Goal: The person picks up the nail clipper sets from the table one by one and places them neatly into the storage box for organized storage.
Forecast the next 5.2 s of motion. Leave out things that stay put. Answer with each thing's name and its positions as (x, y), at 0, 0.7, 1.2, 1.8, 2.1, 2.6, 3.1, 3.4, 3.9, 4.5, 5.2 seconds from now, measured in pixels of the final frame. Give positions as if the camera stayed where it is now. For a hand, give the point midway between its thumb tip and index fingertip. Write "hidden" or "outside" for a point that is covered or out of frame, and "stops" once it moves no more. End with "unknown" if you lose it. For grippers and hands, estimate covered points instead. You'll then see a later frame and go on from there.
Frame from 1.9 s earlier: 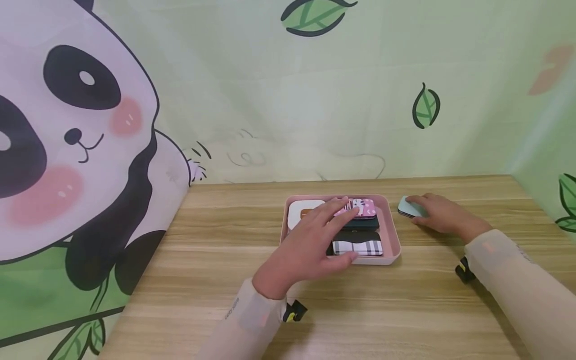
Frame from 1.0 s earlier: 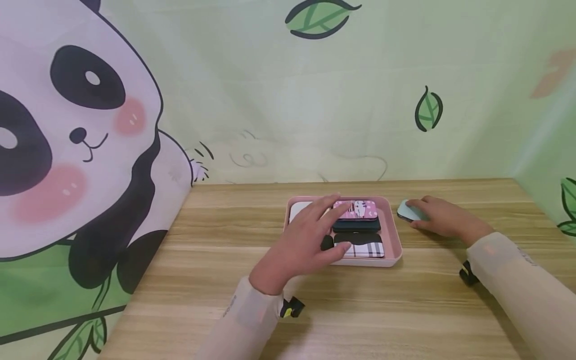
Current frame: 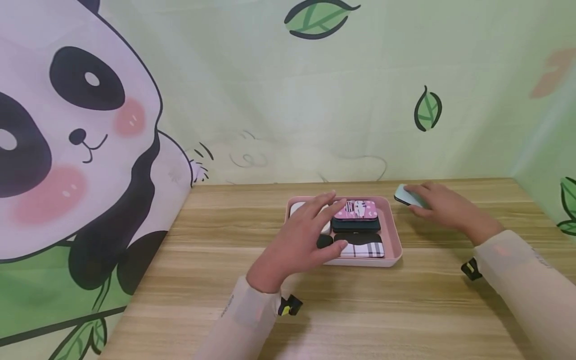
light blue nail clipper case: (409, 196) (403, 190) (400, 189) (398, 189) (397, 190) (395, 190) (394, 192) stops
left hand: (338, 219) (332, 214) (329, 211) (319, 204) (314, 202) (309, 202) (301, 202) (296, 205) (292, 207) (287, 210) (287, 208)
right hand: (394, 197) (387, 191) (385, 191) (384, 192) (382, 193) (381, 195) (379, 196) stops

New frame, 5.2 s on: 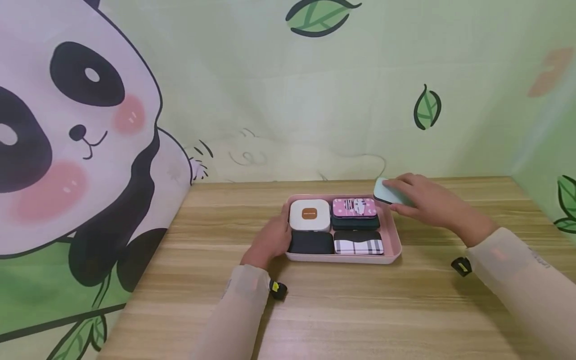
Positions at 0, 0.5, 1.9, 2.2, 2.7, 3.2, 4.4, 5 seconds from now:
light blue nail clipper case: (390, 192) (379, 189) (323, 202) (317, 204) (310, 207) stops
right hand: (377, 195) (365, 193) (313, 204) (308, 207) (300, 209) (297, 209) (298, 211) (309, 209)

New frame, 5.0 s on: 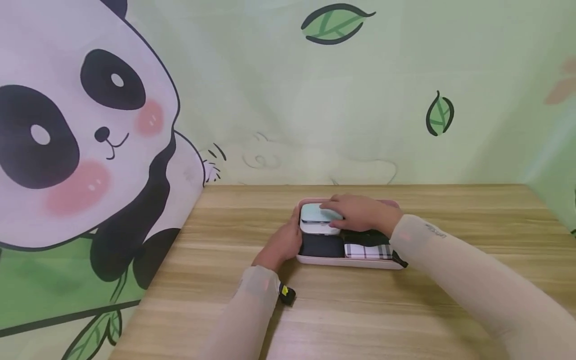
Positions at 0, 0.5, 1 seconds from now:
right hand: (319, 213) (330, 208) (351, 205)

